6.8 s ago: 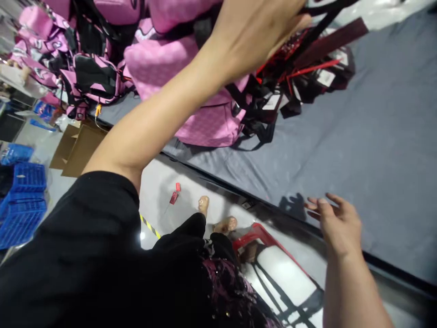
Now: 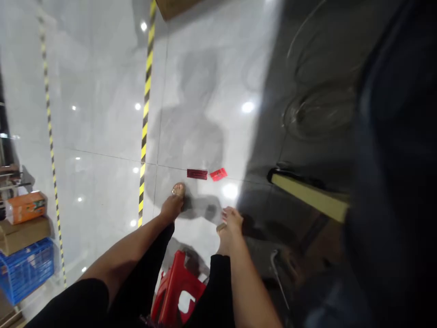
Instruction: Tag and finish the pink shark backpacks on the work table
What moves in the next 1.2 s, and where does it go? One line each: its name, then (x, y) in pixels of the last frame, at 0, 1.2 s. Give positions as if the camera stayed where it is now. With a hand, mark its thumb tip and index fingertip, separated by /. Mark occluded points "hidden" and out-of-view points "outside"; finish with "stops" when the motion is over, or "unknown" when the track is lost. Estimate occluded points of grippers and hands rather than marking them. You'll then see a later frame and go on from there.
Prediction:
left hand: (181, 204)/(184, 199) (192, 178)/(186, 171)

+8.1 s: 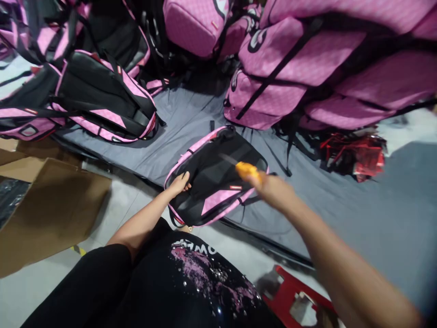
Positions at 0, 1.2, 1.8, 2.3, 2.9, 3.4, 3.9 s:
orange air blow gun: hidden (296, 209) (282, 209) (217, 224) (228, 224) (227, 251) (202, 236)
pink shark backpack with black back: (215, 177) (224, 171) (225, 169) (222, 172) (228, 163) stops
left hand: (189, 173)/(192, 178) (219, 196)/(223, 190) (222, 196)/(225, 187) (187, 165)/(193, 171) (191, 155)/(208, 172) (197, 156)/(212, 170) (200, 186)/(200, 177)

